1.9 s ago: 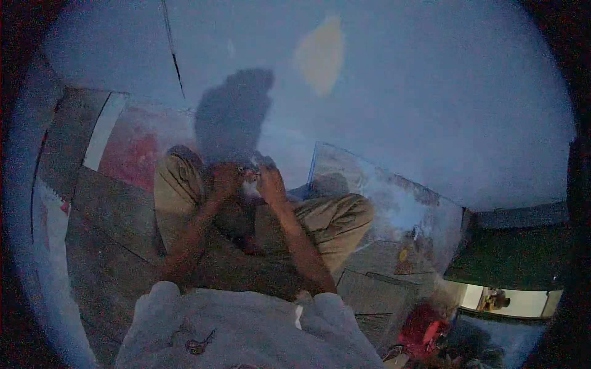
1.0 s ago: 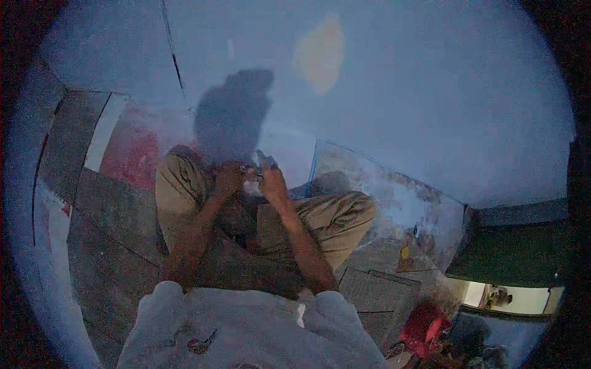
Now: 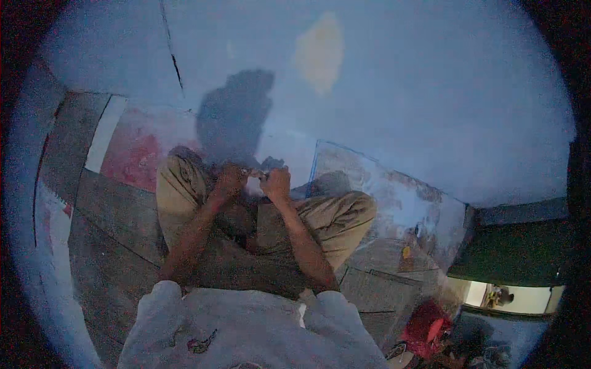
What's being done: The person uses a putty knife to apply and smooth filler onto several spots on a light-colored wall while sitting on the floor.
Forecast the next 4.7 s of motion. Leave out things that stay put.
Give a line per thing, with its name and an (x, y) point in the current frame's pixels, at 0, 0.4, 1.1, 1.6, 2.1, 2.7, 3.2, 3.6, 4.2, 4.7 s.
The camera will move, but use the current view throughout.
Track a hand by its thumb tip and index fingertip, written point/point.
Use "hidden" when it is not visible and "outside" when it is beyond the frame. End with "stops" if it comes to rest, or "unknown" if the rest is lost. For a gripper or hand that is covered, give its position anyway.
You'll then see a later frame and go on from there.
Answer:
dark flat putty scraper: (262, 175) (263, 166) (255, 170) (264, 166) (260, 181) (264, 187) (273, 189) (282, 188) (275, 185) (299, 176)
small filler-smeared scraper blade: (248, 172) (242, 161) (236, 170) (241, 171) (244, 176) (245, 181) (257, 191) (269, 192) (257, 191) (268, 187)
left hand: (244, 176)/(246, 168) (247, 167)/(246, 160) (240, 173)/(239, 163) (251, 175)/(250, 170) (249, 181)/(243, 172) (252, 184)/(246, 178) (265, 198)/(263, 190) (271, 198)/(271, 189) (263, 200)/(264, 188) (271, 190)/(273, 177)
right hand: (259, 177)/(271, 175) (264, 166)/(270, 169) (261, 171)/(261, 168) (269, 169)/(273, 175) (255, 187)/(266, 188) (258, 188)/(262, 184) (271, 189)/(277, 193) (275, 188)/(283, 180) (274, 188)/(277, 183) (302, 173)/(300, 168)

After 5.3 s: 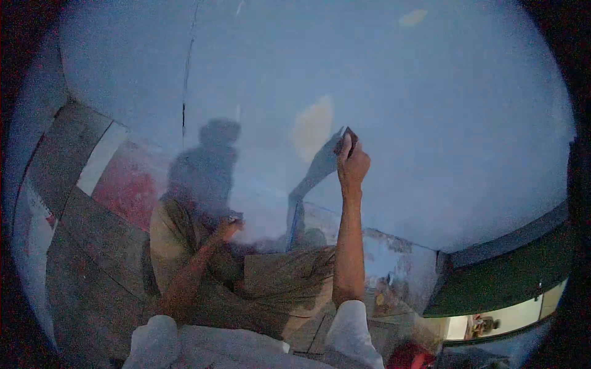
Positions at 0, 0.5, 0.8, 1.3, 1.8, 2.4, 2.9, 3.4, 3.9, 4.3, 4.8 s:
dark flat putty scraper: (346, 140) (352, 136) (321, 165) (357, 147) (313, 180) (320, 155) (348, 139) (308, 186) (325, 150) (311, 177) (305, 180)
small filler-smeared scraper blade: (234, 220) (240, 217) (240, 215) (243, 216) (247, 207) (241, 214) (243, 211) (245, 208) (241, 212) (243, 211) (240, 216)
left hand: (240, 226)/(244, 212) (239, 224)/(246, 216) (238, 220)/(247, 214) (237, 216)/(249, 216) (243, 210)/(255, 211) (245, 217)/(253, 216) (243, 217)/(253, 215) (250, 210)/(258, 208) (239, 212)/(252, 212) stops
right hand: (347, 139)/(352, 135) (351, 133)/(358, 131) (322, 166)/(327, 163) (358, 142)/(362, 139) (311, 181)/(318, 173) (319, 156)/(326, 150) (345, 141)/(351, 138) (311, 187)/(314, 178) (323, 150)/(333, 145) (312, 178)/(321, 173) (306, 183)/(312, 176)

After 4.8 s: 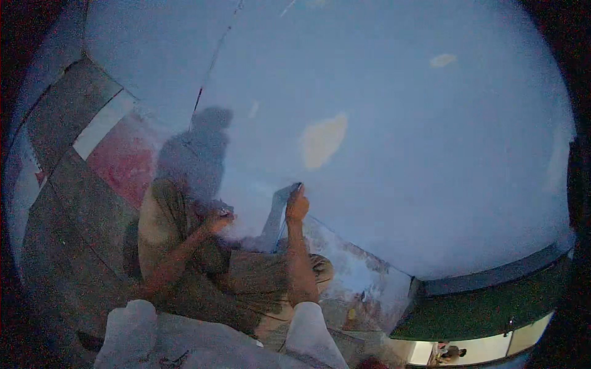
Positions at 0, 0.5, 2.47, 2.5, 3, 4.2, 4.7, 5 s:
dark flat putty scraper: (296, 190) (314, 169) (314, 187) (301, 194) (316, 171) (327, 181) (296, 204) (316, 178)
small filler-smeared scraper blade: (224, 213) (224, 211) (231, 218) (228, 219) (220, 213) (235, 223) (224, 223) (222, 222)
left hand: (222, 209)/(238, 214) (223, 212)/(237, 216) (230, 229)/(230, 222) (230, 228)/(231, 221) (207, 211)/(227, 210) (237, 228)/(236, 229) (230, 228)/(233, 225) (230, 228)/(234, 225)
right hand: (297, 193)/(303, 187) (320, 169)/(311, 172) (304, 182)/(300, 192) (297, 189)/(297, 197) (320, 170)/(317, 184) (326, 174)/(322, 185) (298, 199)/(295, 210) (318, 175)/(310, 187)

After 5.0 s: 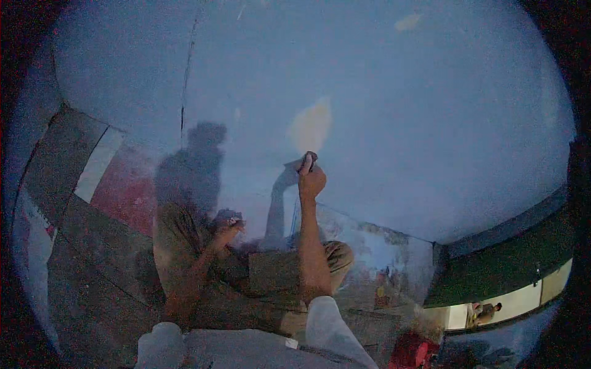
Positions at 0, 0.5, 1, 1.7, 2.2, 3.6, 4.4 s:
dark flat putty scraper: (307, 161) (298, 173) (300, 161) (307, 166) (304, 167) (302, 179) (307, 171)
right hand: (308, 158)/(305, 171) (303, 167)/(296, 182) (307, 156)/(302, 172) (310, 160)/(309, 172) (309, 161)/(306, 175) (306, 174)/(306, 185) (310, 166)/(312, 179)

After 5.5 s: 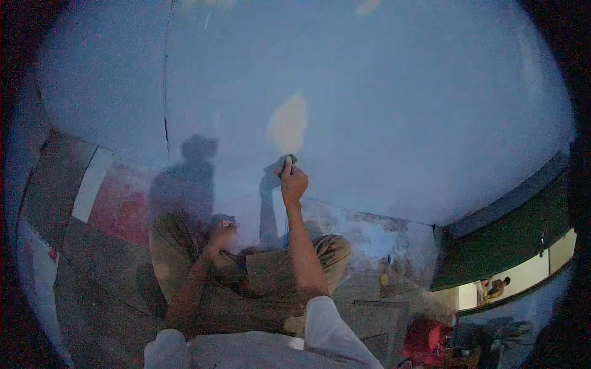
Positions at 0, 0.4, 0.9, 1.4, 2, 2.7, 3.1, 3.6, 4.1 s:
dark flat putty scraper: (285, 164) (272, 160) (286, 156) (276, 170) (274, 165) (280, 185) (294, 158) (287, 164) (289, 174)
left hand: (232, 232)/(236, 228) (224, 243)/(230, 231) (228, 232)/(236, 228) (227, 226)/(229, 228) (230, 227)/(231, 231) (236, 227)/(235, 227) stops
right hand: (287, 160)/(288, 174) (282, 153)/(275, 164) (289, 152)/(284, 163) (279, 165)/(276, 175) (283, 159)/(283, 170) (283, 180)/(286, 182) (297, 155)/(295, 169) (285, 165)/(290, 167) (291, 164)/(288, 175)

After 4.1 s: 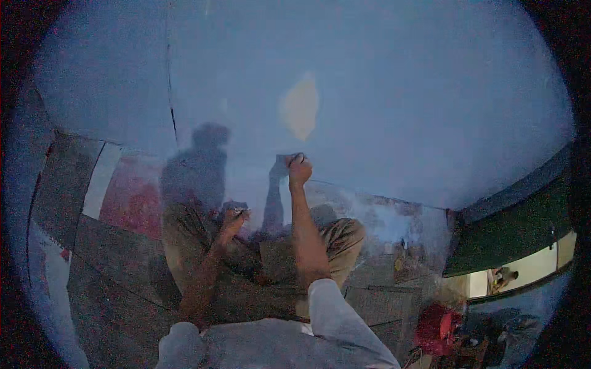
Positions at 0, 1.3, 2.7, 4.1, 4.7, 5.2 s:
dark flat putty scraper: (295, 160) (281, 174) (289, 94) (283, 95) (289, 111) (267, 149)
right hand: (295, 150)/(293, 161) (280, 170)/(283, 174) (288, 95)/(290, 107) (275, 104)/(283, 93) (284, 117)/(295, 104) (267, 150)/(272, 143)

